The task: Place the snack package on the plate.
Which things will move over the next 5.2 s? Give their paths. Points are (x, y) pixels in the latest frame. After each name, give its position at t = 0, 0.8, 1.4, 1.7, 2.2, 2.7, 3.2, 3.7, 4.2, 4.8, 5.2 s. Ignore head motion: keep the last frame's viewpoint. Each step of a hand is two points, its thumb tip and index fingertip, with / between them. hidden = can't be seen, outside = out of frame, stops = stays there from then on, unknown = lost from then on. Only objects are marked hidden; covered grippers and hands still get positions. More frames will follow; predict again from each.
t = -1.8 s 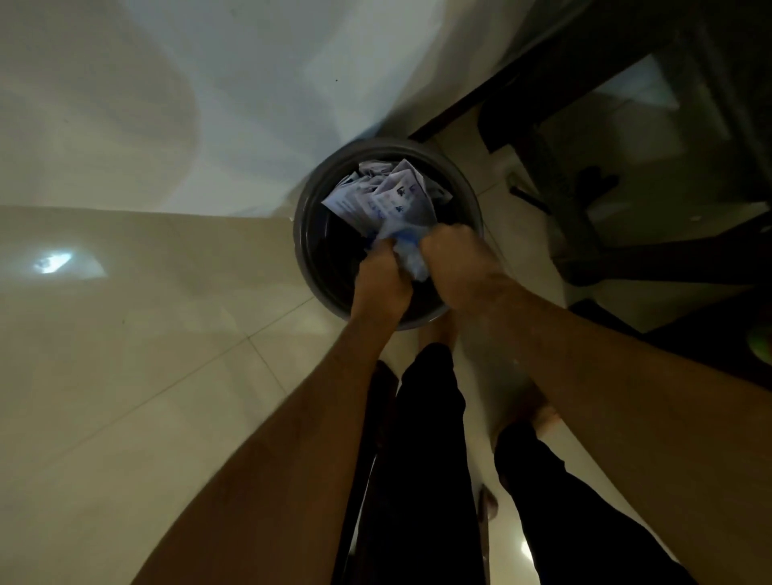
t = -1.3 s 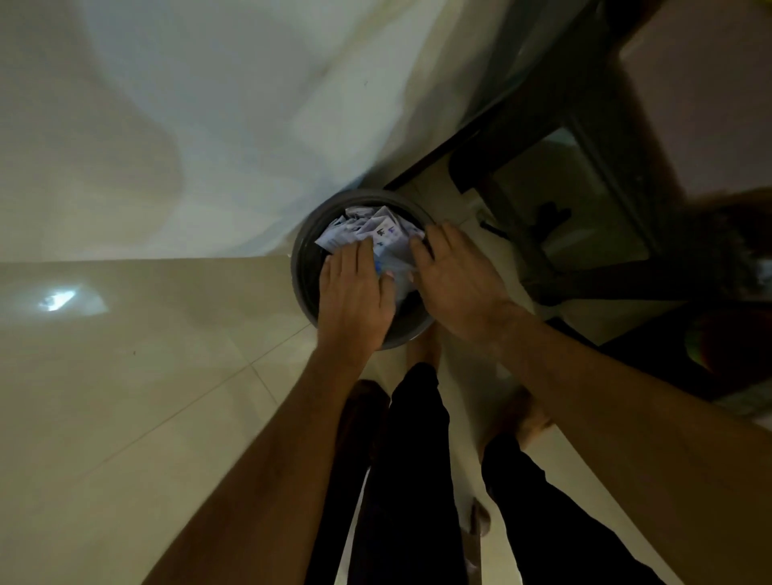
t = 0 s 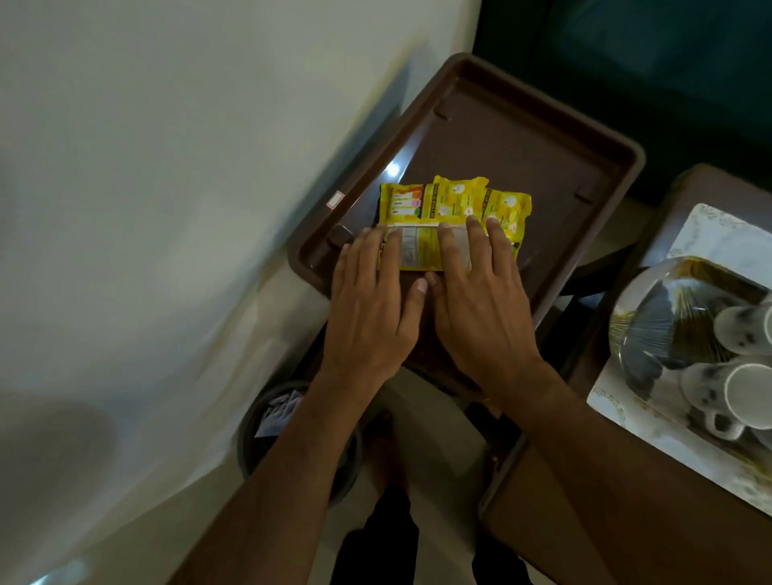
yellow Zoff soya chunks packet: (434, 226) (434, 208) (402, 220) (426, 229) (446, 245) (427, 239) (421, 249) (419, 241) stops
yellow Zoff soya chunks packet: (502, 220) (502, 220) (502, 220) (502, 220) (502, 220) (502, 220) (502, 220) (522, 230) (548, 226) (559, 223) (565, 219)
left hand: (417, 274)/(392, 233) (420, 246)/(407, 199) (355, 214)/(365, 201) (423, 243)/(378, 213) (437, 246)/(419, 178) (396, 223)/(385, 216) (404, 253)/(391, 218) (421, 263)/(405, 216) (493, 253)/(500, 241) (504, 205)/(515, 212) (508, 197)/(499, 205)
right hand: (434, 269)/(455, 225) (459, 217)/(467, 192) (437, 230)/(470, 193) (452, 251)/(488, 199) (470, 247)/(507, 170) (464, 237)/(497, 191) (435, 273)/(441, 227) (507, 250)/(521, 194) (512, 240)/(552, 204) (556, 233)/(555, 220) (532, 214)/(575, 182)

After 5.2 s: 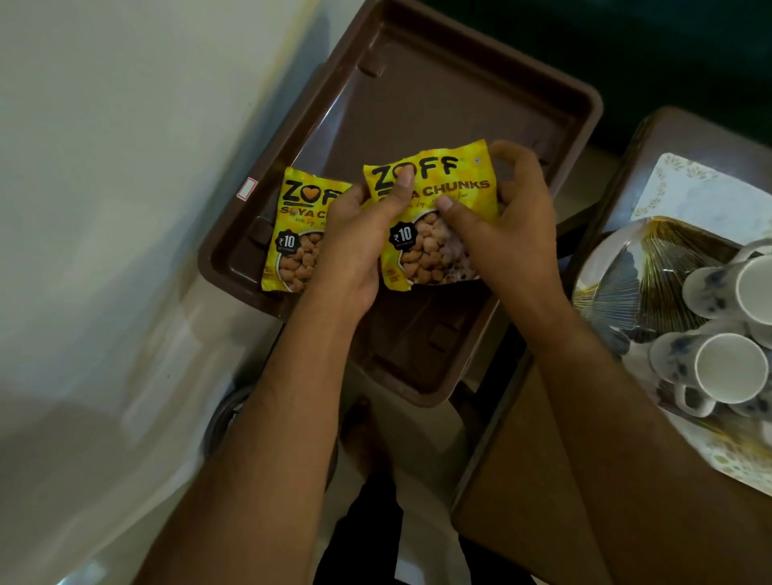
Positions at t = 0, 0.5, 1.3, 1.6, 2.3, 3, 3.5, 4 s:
yellow Zoff soya chunks packet: (320, 232) (320, 232) (320, 232) (320, 232) (325, 237) (327, 240) (296, 230) (321, 238)
yellow Zoff soya chunks packet: (435, 216) (446, 201) (443, 207) (445, 219) (434, 223) (431, 226) (428, 220) (461, 235)
left hand: (414, 178)/(412, 186) (400, 217)/(407, 181) (419, 250)/(409, 162) (407, 253)/(403, 176) (332, 225)/(296, 189) (342, 224)/(283, 210) (318, 215)/(257, 197) (316, 220)/(316, 205)
right hand: (440, 196)/(487, 154) (476, 174)/(472, 146) (469, 187)/(477, 158) (471, 209)/(479, 171) (432, 227)/(472, 152) (430, 237)/(445, 198) (425, 217)/(439, 195) (456, 222)/(467, 207)

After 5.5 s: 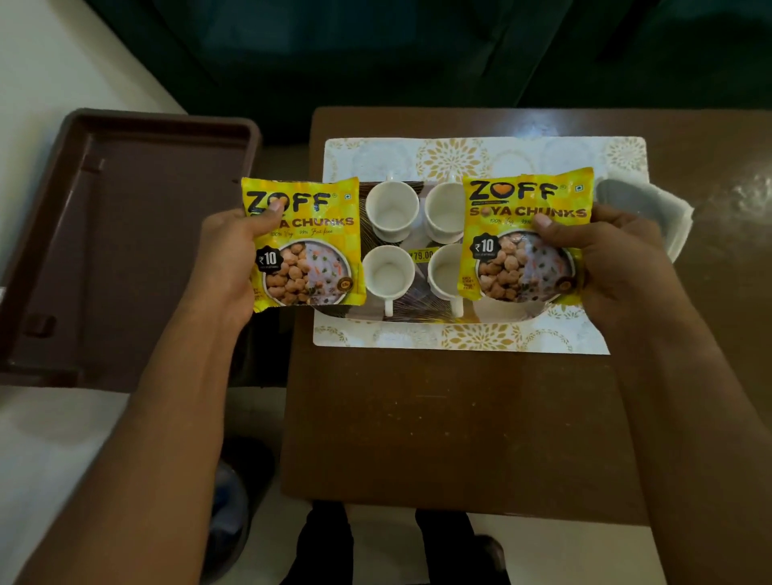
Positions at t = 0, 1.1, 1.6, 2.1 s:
yellow Zoff soya chunks packet: (305, 242) (323, 243) (327, 246) (328, 247)
left hand: (287, 205)/(294, 212) (307, 205)/(309, 217) (306, 207)/(309, 218) (323, 221)/(285, 186)
right hand: (532, 221)/(538, 209) (546, 217)/(542, 220) (546, 223)/(561, 207) (525, 237)/(562, 200)

